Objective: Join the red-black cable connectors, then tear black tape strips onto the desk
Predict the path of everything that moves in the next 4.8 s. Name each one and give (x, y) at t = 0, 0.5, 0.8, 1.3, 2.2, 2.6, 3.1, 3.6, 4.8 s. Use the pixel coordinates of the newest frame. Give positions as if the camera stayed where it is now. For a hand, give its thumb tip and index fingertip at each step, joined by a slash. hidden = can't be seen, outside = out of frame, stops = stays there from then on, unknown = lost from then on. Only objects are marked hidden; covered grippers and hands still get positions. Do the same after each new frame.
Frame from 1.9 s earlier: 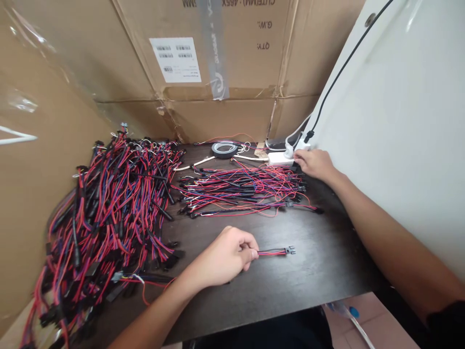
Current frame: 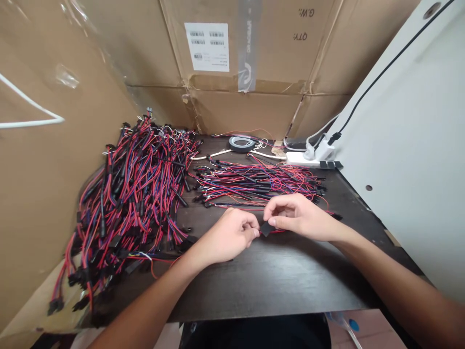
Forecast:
red-black cable harness with connectors: (259, 233) (259, 234) (262, 233) (260, 230) (256, 224) (256, 225) (257, 227) (257, 228) (258, 223)
black tape strip: (265, 229) (267, 232) (266, 221) (259, 215) (260, 212) (261, 214) (260, 225) (262, 229) (263, 223)
left hand: (258, 232)/(256, 243) (257, 233)/(259, 244) (258, 233)/(258, 244) (256, 231)/(259, 240) (249, 224)/(252, 232) (251, 226)/(254, 233) (255, 228)/(258, 235) (257, 230)/(254, 238) (259, 223)/(257, 231)
right hand: (267, 225)/(269, 224) (268, 223)/(271, 223) (270, 220)/(272, 215) (268, 226)/(258, 206) (269, 221)/(262, 202) (267, 217)/(260, 206) (268, 230)/(256, 224) (266, 231)/(256, 231) (271, 221)/(266, 229)

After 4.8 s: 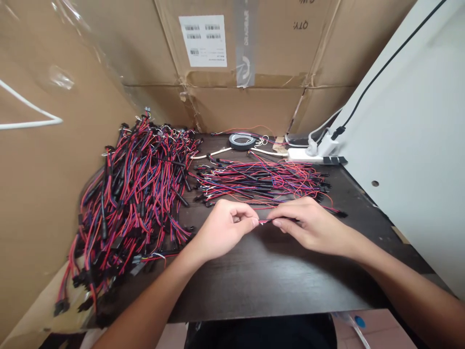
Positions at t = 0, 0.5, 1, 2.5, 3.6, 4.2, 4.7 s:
red-black cable harness with connectors: (259, 222) (259, 226) (258, 225) (259, 228) (251, 225) (253, 227) (253, 232)
black tape strip: (264, 222) (266, 228) (266, 226) (271, 225) (269, 230) (272, 230) (276, 236)
left hand: (260, 222)/(259, 230) (261, 227)/(261, 239) (261, 229)/(262, 241) (261, 226)/(254, 240) (261, 229)/(267, 232) (271, 231)/(270, 233) (272, 230)/(273, 234)
right hand: (273, 220)/(268, 228) (276, 231)/(269, 231) (271, 223)/(275, 227) (270, 217)/(269, 226) (279, 228)/(270, 235) (283, 229)/(275, 229) (282, 231)/(275, 234)

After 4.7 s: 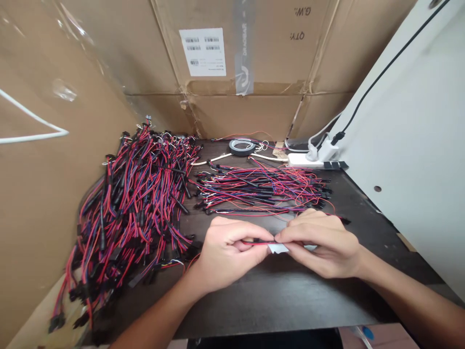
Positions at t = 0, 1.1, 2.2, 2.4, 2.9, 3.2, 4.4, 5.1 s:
red-black cable harness with connectors: (254, 243) (251, 243) (217, 245) (213, 245) (231, 255) (231, 261) (246, 233) (237, 255)
black tape strip: (278, 247) (274, 236) (273, 231) (272, 229) (271, 240) (270, 241) (266, 227) (259, 231)
left hand: (274, 242)/(275, 246) (273, 241)/(266, 249) (265, 239)/(272, 238) (266, 233)/(271, 240) (278, 242)/(259, 247) (276, 249)/(258, 249) (264, 227)/(265, 241) (261, 226)/(253, 236)
right hand: (284, 242)/(277, 246) (276, 234)/(279, 243) (272, 228)/(269, 232) (275, 225)/(272, 228) (275, 240)/(268, 242) (273, 242)/(268, 245) (266, 226)/(268, 231) (268, 236)/(262, 239)

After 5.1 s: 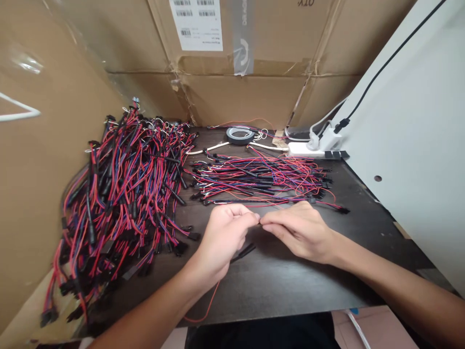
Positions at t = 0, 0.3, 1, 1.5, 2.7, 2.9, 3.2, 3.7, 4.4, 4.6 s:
red-black cable harness with connectors: (236, 247) (230, 248) (246, 221) (244, 223) (253, 228) (253, 227) (250, 226) (265, 220) (270, 222) (270, 226)
black tape strip: (259, 222) (259, 218) (267, 218) (267, 221) (267, 225) (270, 224) (269, 224) hidden hidden hidden
left hand: (261, 217)/(253, 227) (261, 213)/(252, 225) (265, 221)/(267, 219) (265, 222)/(264, 232) (262, 230)/(263, 237) (264, 229)/(267, 236) (266, 226)/(267, 235) (265, 224)/(265, 235) (248, 232)/(242, 245) (246, 237)/(241, 250)
right hand: (268, 227)/(262, 230) (269, 223)/(260, 223) (269, 218)/(267, 227) (269, 221)/(274, 231) (273, 225)/(280, 234) (275, 224)/(280, 232) (276, 224)/(271, 231) (309, 215)/(313, 225) (337, 209)/(341, 220) (338, 215)/(341, 225)

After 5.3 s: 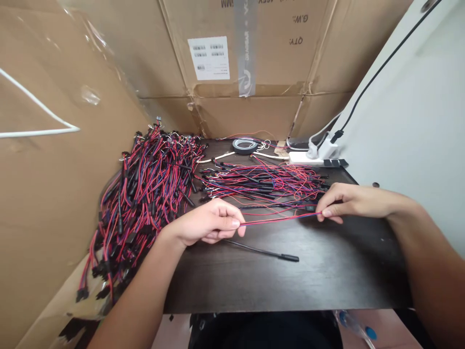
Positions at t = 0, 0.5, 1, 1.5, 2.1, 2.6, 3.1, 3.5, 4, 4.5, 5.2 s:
red-black cable harness with connectors: (262, 221) (255, 214) (255, 216) (253, 220) (256, 221) (257, 222) (261, 227) (273, 247) (274, 252) (286, 246) (285, 238)
left hand: (247, 225)/(241, 237) (237, 215)/(232, 215) (236, 215)/(229, 214) (243, 217)/(237, 217) (246, 217)/(239, 218) (247, 218)/(239, 220) (248, 218)/(242, 222) (275, 245)/(272, 260) (272, 261)/(272, 268) (275, 256)/(269, 265) (266, 249)/(263, 257)
right hand: (320, 216)/(325, 227) (319, 217)/(311, 221) (307, 220)/(306, 224) (284, 226)/(284, 236) (278, 221)/(275, 228) (277, 221)/(280, 228) (278, 228)/(283, 236) (276, 244)/(281, 253) (276, 251)/(282, 261) (298, 246)/(310, 256) (303, 238)/(308, 248)

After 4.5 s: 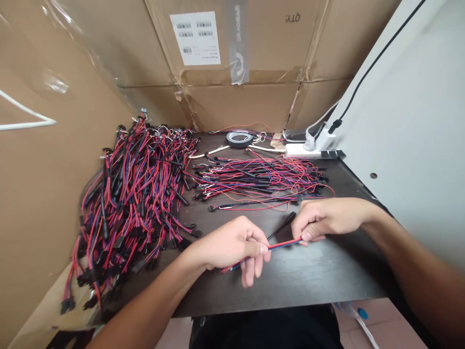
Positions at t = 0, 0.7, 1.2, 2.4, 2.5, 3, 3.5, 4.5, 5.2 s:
red-black cable harness with connectors: (285, 243) (284, 235) (270, 238) (273, 242) (273, 245) (276, 246) (273, 240) (271, 240) (275, 245)
black tape strip: hidden hidden hidden (355, 215) (352, 213) (351, 210) (353, 206) (348, 209) (342, 208)
left hand: (274, 255)/(268, 264) (264, 249)/(262, 256) (265, 249)/(265, 256) (274, 249)/(270, 261) (275, 251)/(269, 261) (281, 253)/(268, 262) (270, 247)/(265, 255) (261, 252)/(265, 251) (281, 248)/(273, 262)
right hand: (297, 243)/(310, 252) (302, 235)/(307, 244) (272, 243)/(276, 254) (269, 249)/(271, 258) (269, 251)/(272, 259) (276, 251)/(286, 259) (272, 242)/(279, 250) (274, 240)/(280, 250) (273, 243)/(277, 255)

